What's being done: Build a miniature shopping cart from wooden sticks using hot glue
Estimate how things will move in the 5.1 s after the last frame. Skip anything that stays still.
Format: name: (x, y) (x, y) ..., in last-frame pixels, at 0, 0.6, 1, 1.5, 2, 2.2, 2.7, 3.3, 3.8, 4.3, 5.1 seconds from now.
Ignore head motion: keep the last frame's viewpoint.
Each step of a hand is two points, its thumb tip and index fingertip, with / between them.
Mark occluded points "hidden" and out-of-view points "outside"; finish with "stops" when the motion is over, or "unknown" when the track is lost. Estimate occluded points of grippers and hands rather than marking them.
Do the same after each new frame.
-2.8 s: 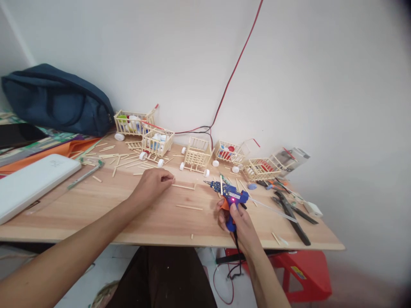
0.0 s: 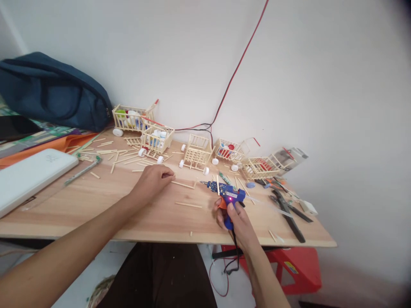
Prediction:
blue hot glue gun: (228, 193) (227, 190) (212, 179) (203, 177) stops
short wooden stick: (218, 185) (217, 182) (199, 172) (191, 171) (190, 171) stops
right hand: (228, 203)/(217, 204) (226, 200)/(217, 201) (211, 189)/(205, 196) (201, 186)/(198, 193) unknown

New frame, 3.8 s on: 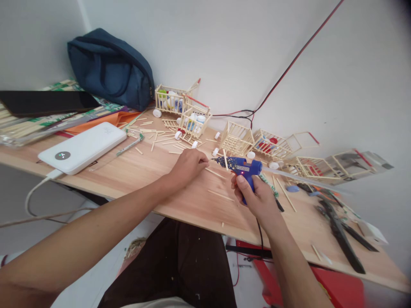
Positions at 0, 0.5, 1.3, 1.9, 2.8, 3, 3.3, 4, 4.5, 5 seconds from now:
blue hot glue gun: (241, 168) (242, 167) (242, 167) (243, 167) (243, 167) (243, 168) (244, 168) (247, 167) (262, 166) (336, 188)
short wooden stick: (225, 159) (225, 159) (225, 160) (225, 161) (225, 162) (225, 163) (217, 169) (200, 182) stops
right hand: (239, 177)/(234, 183) (238, 177)/(235, 185) (237, 176)/(241, 191) stops

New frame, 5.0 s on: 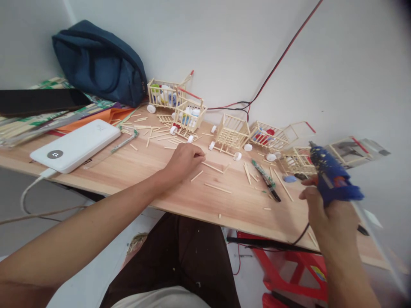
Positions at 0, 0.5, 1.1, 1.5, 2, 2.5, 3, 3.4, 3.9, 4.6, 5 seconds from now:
blue hot glue gun: (330, 175) (303, 209) stops
long wooden stick: (217, 188) (217, 188) (217, 188) (218, 184) (219, 155) (218, 156) stops
right hand: (309, 188)/(305, 183) (309, 219)/(309, 209) (274, 199)/(268, 190) (227, 184)/(225, 185) (226, 159)/(225, 160) (225, 159)/(225, 161) stops

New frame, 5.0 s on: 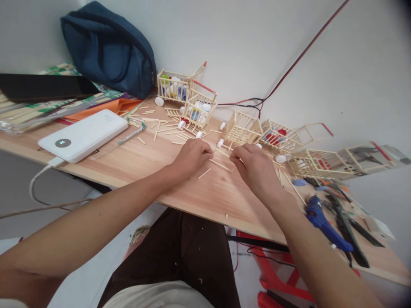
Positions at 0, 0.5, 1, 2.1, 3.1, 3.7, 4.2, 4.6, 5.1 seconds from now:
left hand: (211, 156)/(210, 162) (210, 157)/(210, 160) (208, 152)/(216, 143) (213, 154)/(212, 159) stops
right hand: (234, 158)/(234, 162) (234, 157)/(234, 161) (237, 157)/(235, 162) (234, 159)/(232, 162) (233, 159)/(224, 153) stops

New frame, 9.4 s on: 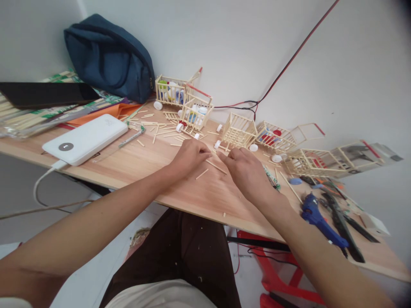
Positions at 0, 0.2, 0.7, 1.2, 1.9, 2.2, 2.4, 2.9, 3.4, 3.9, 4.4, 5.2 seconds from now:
right hand: (227, 162)/(218, 154) (227, 162)/(218, 155) (227, 163)/(217, 154) (227, 162)/(217, 154) (223, 162)/(223, 154) (245, 158)/(239, 150) (239, 172)/(239, 164) (225, 167)/(224, 165) (220, 160)/(222, 150) (220, 157)/(217, 157) (223, 155)/(216, 152) (222, 155)/(215, 151)

